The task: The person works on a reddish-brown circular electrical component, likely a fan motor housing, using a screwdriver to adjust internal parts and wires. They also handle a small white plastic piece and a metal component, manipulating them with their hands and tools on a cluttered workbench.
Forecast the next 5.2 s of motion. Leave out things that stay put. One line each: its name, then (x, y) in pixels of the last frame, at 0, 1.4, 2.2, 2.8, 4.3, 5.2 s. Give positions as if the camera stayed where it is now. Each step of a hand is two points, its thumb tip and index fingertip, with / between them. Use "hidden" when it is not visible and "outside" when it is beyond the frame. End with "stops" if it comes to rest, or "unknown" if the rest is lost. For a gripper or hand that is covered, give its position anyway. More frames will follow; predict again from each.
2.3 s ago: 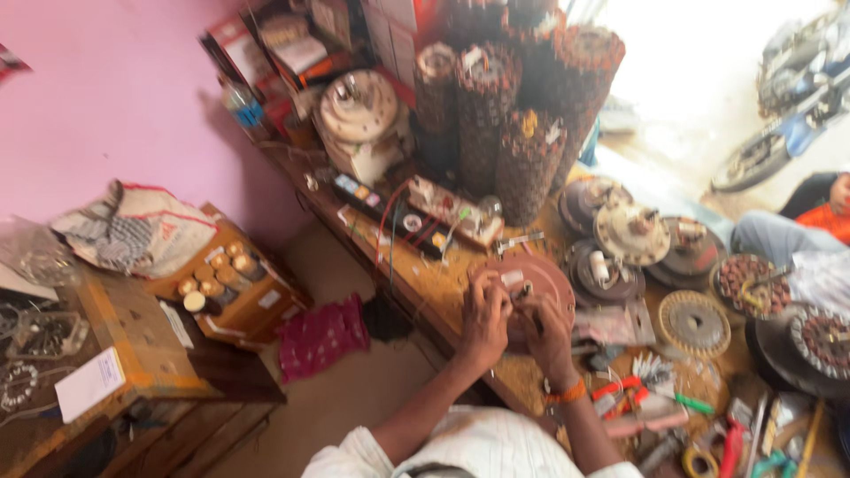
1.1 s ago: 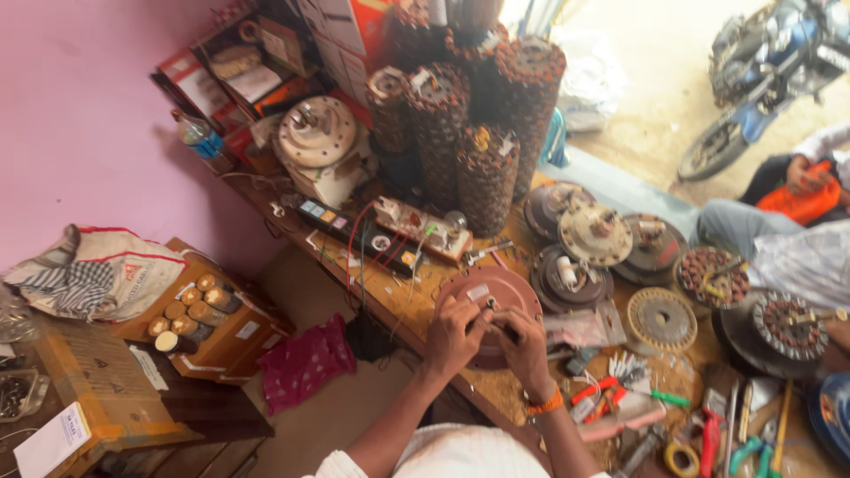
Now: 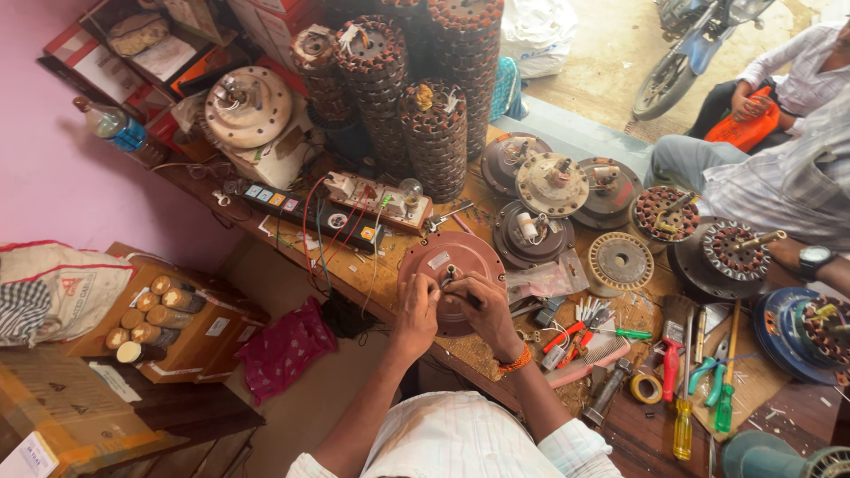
reddish-brown fan motor housing: (452, 279) (452, 284) (443, 273) (451, 269) (440, 266) (448, 268)
left hand: (435, 289)/(432, 289) (339, 359)/(347, 341) (450, 295)/(447, 270) (439, 286)/(445, 256) (434, 281)/(430, 271) (439, 283)/(433, 275)
right hand: (446, 300)/(449, 288) (467, 306)/(460, 295) (459, 261)/(459, 261) (450, 259)/(452, 254) (443, 285)/(438, 272) (449, 285)/(450, 276)

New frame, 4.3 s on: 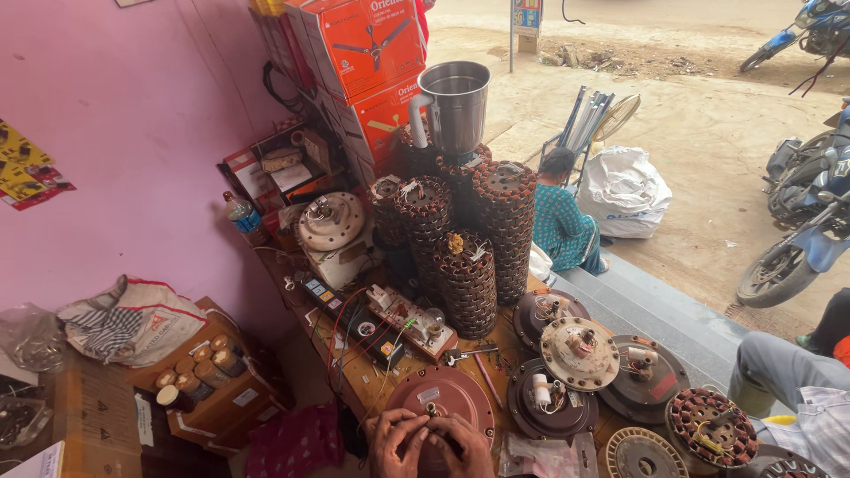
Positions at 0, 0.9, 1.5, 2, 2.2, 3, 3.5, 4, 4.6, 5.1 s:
left hand: (425, 432)/(425, 420) (427, 436)/(423, 424) (424, 441)/(421, 430) (424, 439)/(422, 429) (423, 440)/(423, 427) (418, 441)/(420, 427) (415, 448)/(413, 437) (415, 448)/(418, 436) (406, 452)/(408, 436) (409, 451)/(414, 436)
right hand: (432, 439)/(431, 423) (434, 442)/(436, 432) (432, 446)/(438, 435) (435, 448)/(439, 415) (433, 444)/(440, 407) (432, 443)/(442, 395) (427, 451)/(438, 399) (429, 448)/(436, 402) (425, 450)/(428, 418) (423, 455)/(432, 419)

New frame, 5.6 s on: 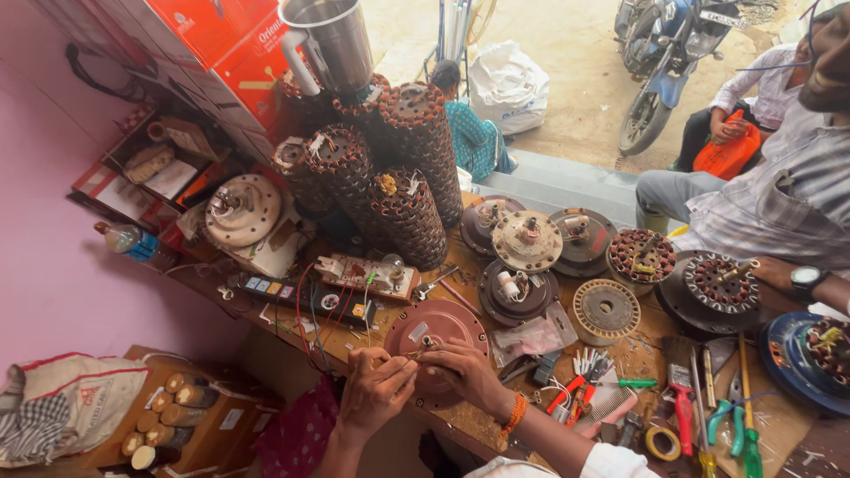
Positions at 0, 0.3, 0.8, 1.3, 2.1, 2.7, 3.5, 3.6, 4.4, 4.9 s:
reddish-brown fan motor housing: (436, 349) (436, 349) (435, 349) (436, 351) (435, 352) (435, 349) (435, 351) (435, 351) (436, 369) (436, 369)
left hand: (413, 379)/(414, 363) (421, 378)/(422, 363) (434, 377)/(427, 366) (432, 368)/(427, 361) (446, 363)/(439, 369) (445, 365)/(434, 355) (424, 360)/(423, 360) (427, 358)/(422, 360) (381, 384)/(370, 377) (415, 363)/(415, 354)
right hand: (429, 374)/(422, 358) (433, 372)/(430, 361) (438, 370)/(439, 361) (440, 368)/(443, 360) (441, 365)/(445, 358) (445, 364)/(443, 355) (448, 354)/(444, 350) (449, 352)/(445, 350) (621, 452)/(609, 457) (663, 407)/(665, 409)

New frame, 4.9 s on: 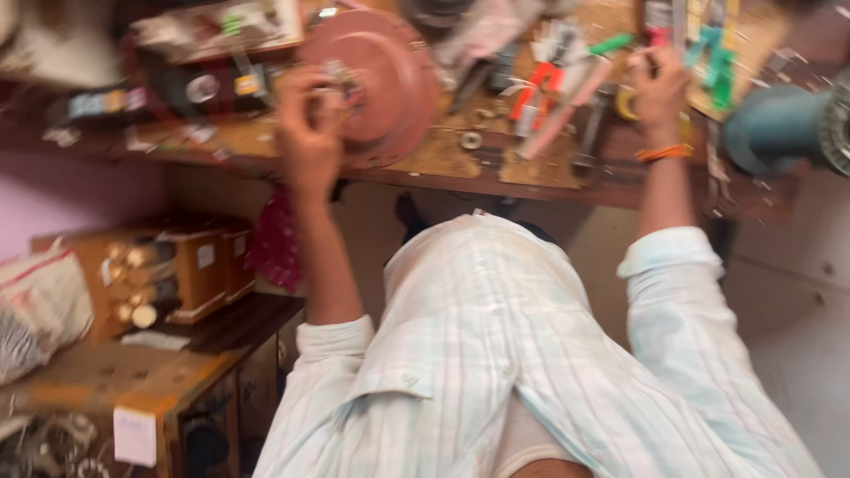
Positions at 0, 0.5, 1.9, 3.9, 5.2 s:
white plastic ring bracket: (483, 113) (483, 113) (494, 140) (280, 151) (240, 180)
small green-handled screwdriver: (608, 45) (606, 43) (540, 139) (659, 103) (637, 31)
clear pinkish plastic bag: (485, 33) (485, 33) (485, 33) (485, 33) (535, 37)
left hand: (333, 96)/(329, 86) (316, 113)/(319, 108) (393, 143)/(383, 137) (285, 160)/(260, 145) (243, 188)/(218, 176)
right hand: (632, 44)/(633, 46) (595, 34)/(607, 22) (505, 136)/(498, 129) (642, 66)/(647, 65) (639, 1)/outside

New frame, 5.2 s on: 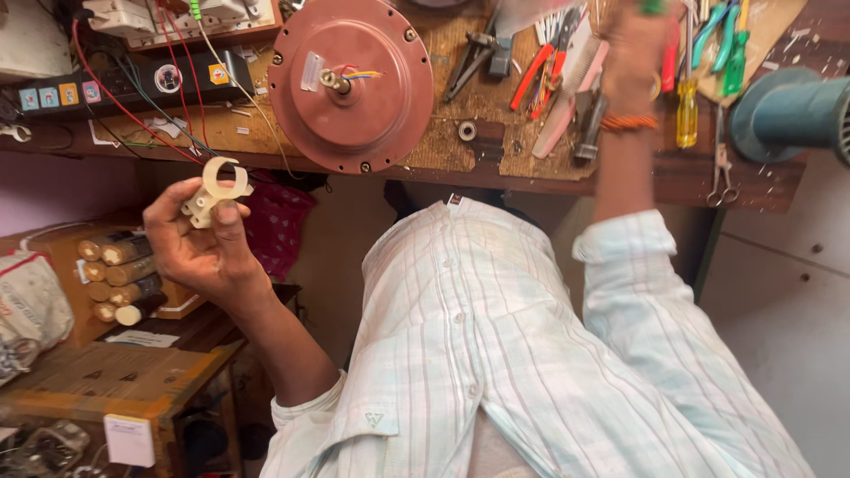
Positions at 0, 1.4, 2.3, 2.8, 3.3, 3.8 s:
reddish-brown fan motor housing: (351, 84) (367, 55) (355, 54) (291, 179) (308, 182) (339, 85)
white plastic ring bracket: (218, 190) (181, 214) (287, 95) (203, 199) (212, 212) (223, 71)
small green-handled screwdriver: (651, 7) outside (489, 81) (392, 179) (405, 166) (430, 131)
clear pinkish plastic bag: (538, 13) outside outside outside hidden hidden
left hand: (222, 200)/(193, 186) (186, 229)/(209, 200) (272, 115)/(301, 94) (207, 210)/(230, 180) (210, 232)/(235, 198) (208, 91)/(228, 83)
right hand: outside outside (471, 31)/(457, 55) (358, 209)/(352, 129) (371, 199)/(362, 124) (388, 144)/(407, 82)

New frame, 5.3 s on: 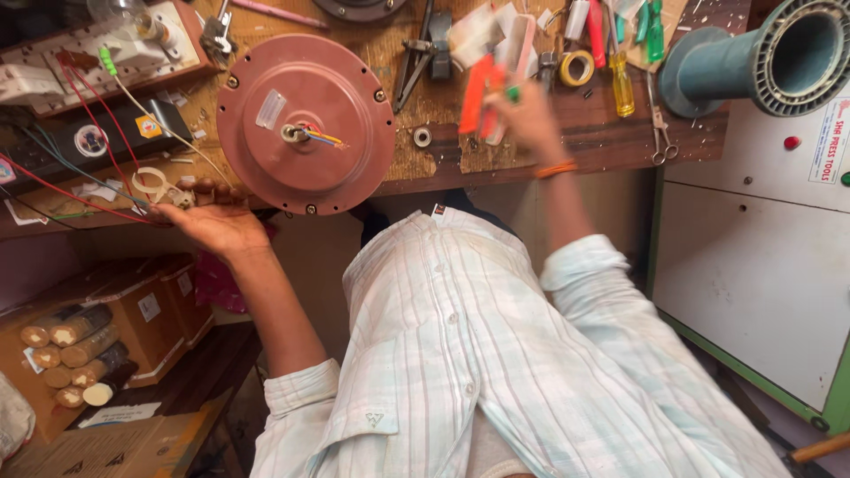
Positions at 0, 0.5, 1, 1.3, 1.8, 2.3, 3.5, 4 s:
white plastic ring bracket: (159, 189) (132, 224) (165, 237) (140, 209) (137, 254) (131, 253) (180, 326) (146, 268)
small green-handled screwdriver: (513, 93) (637, 20) outside outside (552, 92) (536, 81) hidden (459, 23)
clear pinkish plastic bag: (478, 36) outside outside outside hidden hidden outside outside
left hand: (140, 204)/(184, 178) (122, 250)/(160, 218) (156, 261)/(190, 228) (138, 236)/(177, 204) (133, 277)/(166, 244) (127, 275)/(161, 240) (181, 347)/(200, 311) (146, 294)/(175, 256)

